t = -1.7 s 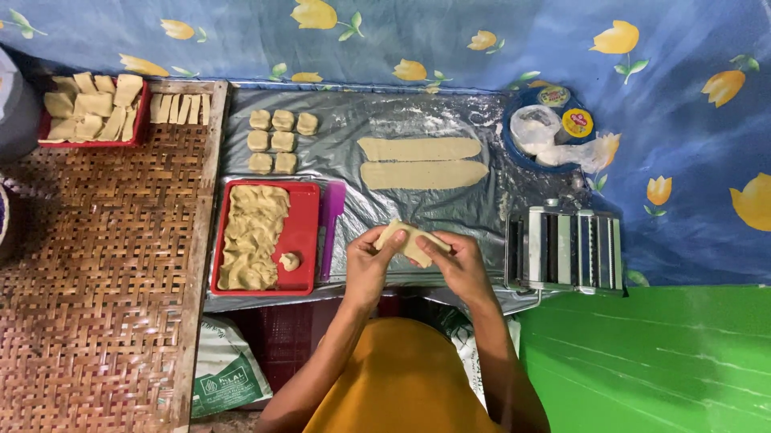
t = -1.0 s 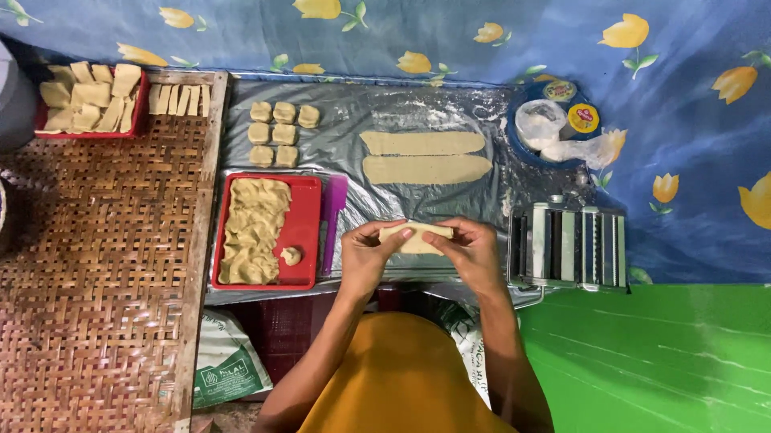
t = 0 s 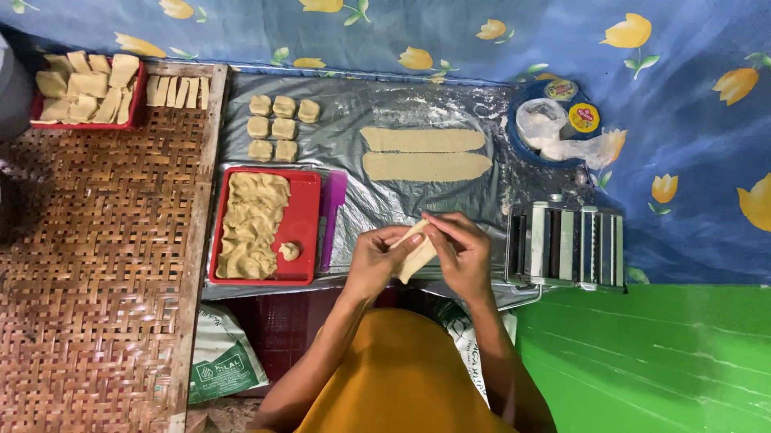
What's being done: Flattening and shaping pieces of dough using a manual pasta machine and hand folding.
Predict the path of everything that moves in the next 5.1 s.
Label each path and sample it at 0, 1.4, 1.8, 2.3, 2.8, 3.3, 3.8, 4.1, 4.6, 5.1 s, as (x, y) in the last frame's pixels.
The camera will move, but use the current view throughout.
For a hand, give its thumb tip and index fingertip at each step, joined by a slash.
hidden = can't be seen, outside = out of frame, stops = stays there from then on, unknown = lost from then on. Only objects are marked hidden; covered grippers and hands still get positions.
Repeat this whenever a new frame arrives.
pale dough piece: (416, 250) (417, 239) (400, 228) (418, 251) (479, 269) (527, 273) (576, 246) (570, 245) stops
left hand: (421, 240)/(420, 232) (423, 243)/(420, 225) (401, 223)/(396, 210) (435, 263)/(433, 247) (455, 272)/(466, 227) (527, 261)/(511, 230) (538, 236)/(525, 217) (557, 231)/(560, 215) (582, 251)/(609, 234) (581, 247)/(592, 245)
right hand: (426, 228)/(424, 216) (434, 223)/(436, 204) (416, 245)/(417, 244) (455, 229)/(417, 251) (501, 261)/(501, 250) (549, 272)/(552, 260) (590, 248)/(594, 237) (589, 245)/(590, 235) (588, 258)/(599, 246) (528, 322)/(527, 313)

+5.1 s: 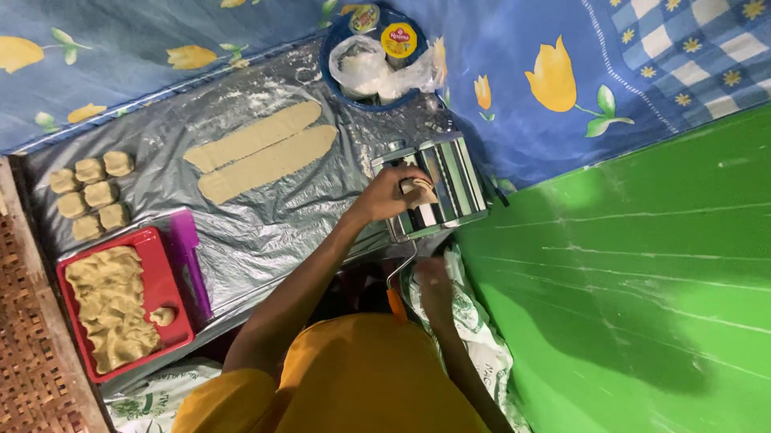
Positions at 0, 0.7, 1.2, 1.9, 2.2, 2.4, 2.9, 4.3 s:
pale dough piece: (420, 189) (434, 192) (438, 179) (421, 188) (421, 188) (421, 188) (409, 192) (372, 203)
pasta machine crank with orange grip: (390, 285) (396, 289) (453, 264) (440, 252) (389, 272) (384, 283) (449, 277) (442, 253)
left hand: (421, 192)/(431, 185) (431, 194)/(448, 185) (443, 173)/(456, 165) (380, 194)/(389, 197) (379, 194)/(384, 195) (379, 194)/(380, 195) (375, 192)/(371, 195) (354, 211)/(352, 211)
right hand: (421, 275)/(418, 267) (387, 314)/(383, 304) (454, 280)/(445, 270) (434, 259)/(432, 271) (376, 278)/(373, 297) (363, 301)/(371, 323) (450, 287)/(454, 302) (440, 260)/(442, 277)

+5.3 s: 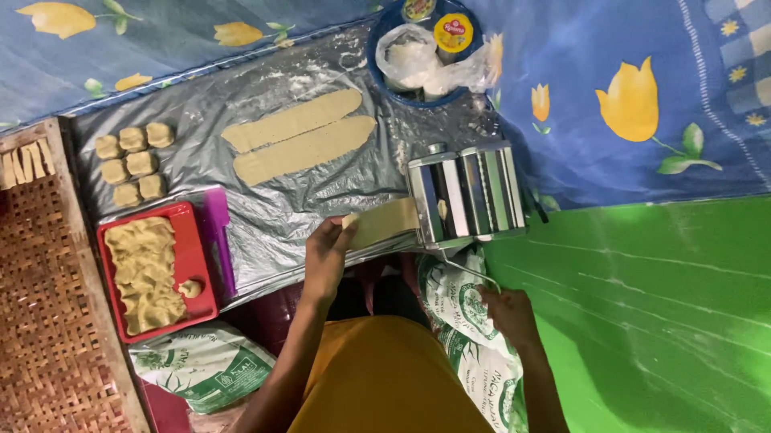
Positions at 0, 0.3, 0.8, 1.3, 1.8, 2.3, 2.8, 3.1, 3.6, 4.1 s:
pale dough piece: (383, 221) (369, 226) (309, 233) (277, 247) (275, 257) (262, 248) (248, 264) (212, 284) (222, 275) (241, 271)
pasta machine crank with orange grip: (490, 283) (449, 265) (435, 274) stops
left hand: (356, 225)/(357, 220) (344, 229)/(347, 225) (297, 231)/(301, 226) (271, 242)/(278, 232) (213, 283)/(220, 269) (202, 277)/(207, 273) (212, 262)/(243, 255) (213, 268)/(237, 264) (256, 274)/(259, 255) (271, 268)/(267, 262)
right hand: (481, 293)/(488, 316) (449, 266)/(450, 285) (395, 296)/(397, 316) (383, 279)/(388, 274) (361, 220)/(350, 220) (367, 196)/(362, 200) (293, 240)/(301, 228) (250, 271)/(241, 256) (247, 298)/(245, 275) (271, 316)/(277, 274)

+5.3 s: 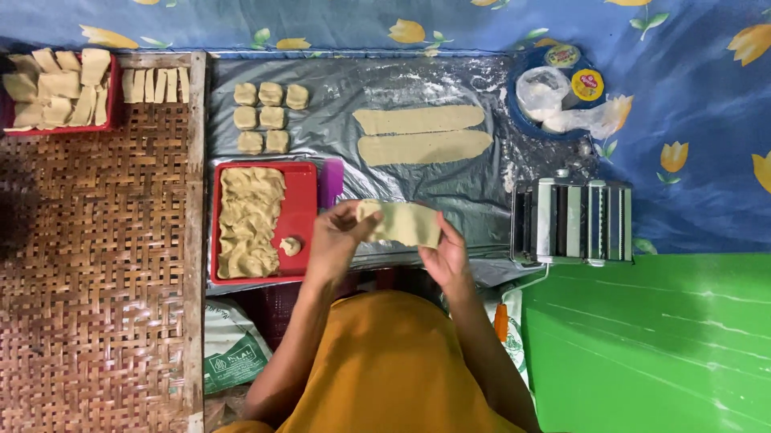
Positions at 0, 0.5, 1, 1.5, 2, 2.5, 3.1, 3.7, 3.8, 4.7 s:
pale dough piece: (400, 224) (407, 230) (401, 225) (406, 227) (406, 231) (405, 243) (409, 228) (414, 214) stops
left hand: (385, 217)/(376, 206) (383, 223)/(379, 214) (419, 231)/(409, 225) (401, 237)/(400, 222) (388, 232)/(394, 227) (406, 241)/(399, 232) (403, 237)/(397, 224) (408, 229)/(405, 216) (405, 226)/(405, 211) (404, 221)/(404, 209)
right hand: (442, 216)/(428, 212) (436, 218)/(416, 205) (438, 209)/(401, 210) (418, 220)/(408, 204) (413, 222)/(409, 212) (413, 233)/(412, 221) (409, 236)/(423, 217) (413, 226)/(430, 206) (411, 230)/(420, 213) (424, 226)/(429, 213)

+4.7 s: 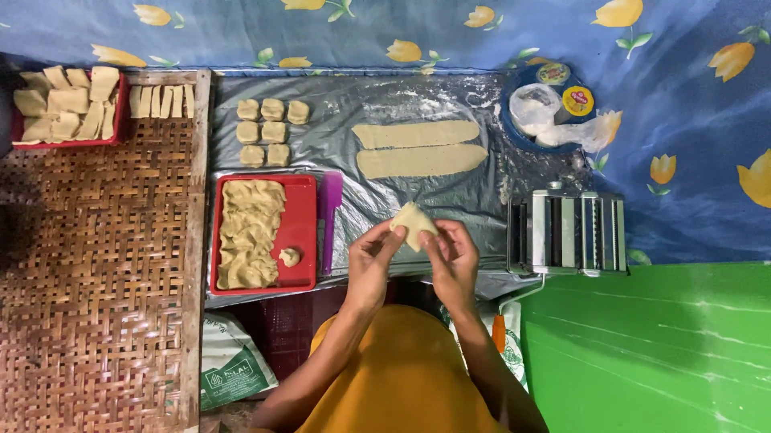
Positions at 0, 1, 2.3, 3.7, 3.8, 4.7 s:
pale dough piece: (413, 225) (407, 239) (407, 237) (415, 241) (415, 238) (414, 248)
left hand: (403, 232)/(403, 220) (410, 234)/(408, 229) (414, 238)/(408, 229) (415, 242)/(402, 221) (412, 236)/(406, 226) (408, 248)/(405, 233)
right hand: (423, 237)/(428, 224) (413, 234)/(414, 228) (418, 242)/(420, 243) (421, 236)/(422, 233) (421, 229)/(423, 223) (422, 237)/(417, 226)

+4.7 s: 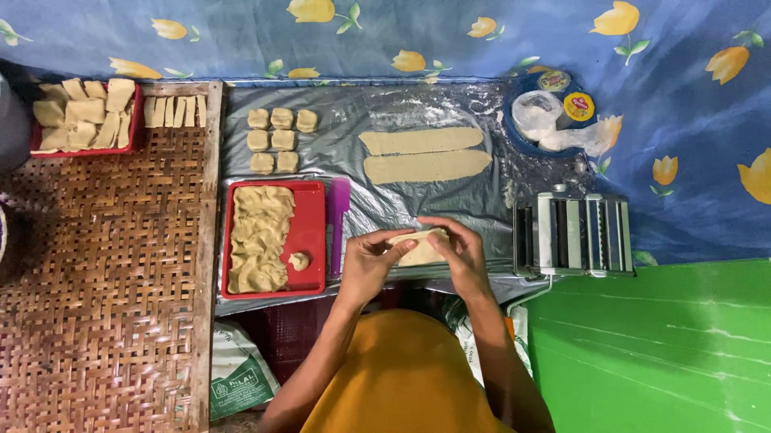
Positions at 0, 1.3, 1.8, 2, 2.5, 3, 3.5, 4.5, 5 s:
pale dough piece: (419, 247) (418, 243) (414, 240) (414, 233) (413, 229) (410, 229) (410, 233) (412, 246) (409, 248)
left hand: (413, 247)/(410, 232) (402, 226)/(407, 229) (398, 227)/(403, 225) (413, 242)/(400, 218) (405, 244)/(385, 204) (410, 244)/(399, 214) (408, 237)/(399, 220) (414, 246)/(410, 230) (404, 242)/(395, 216)
right hand: (426, 236)/(421, 226) (433, 226)/(426, 227) (429, 226)/(425, 221) (421, 233)/(424, 209) (416, 246)/(432, 207) (417, 244)/(424, 229) (420, 240)/(425, 241) (411, 249)/(421, 246) (411, 247)/(426, 261)

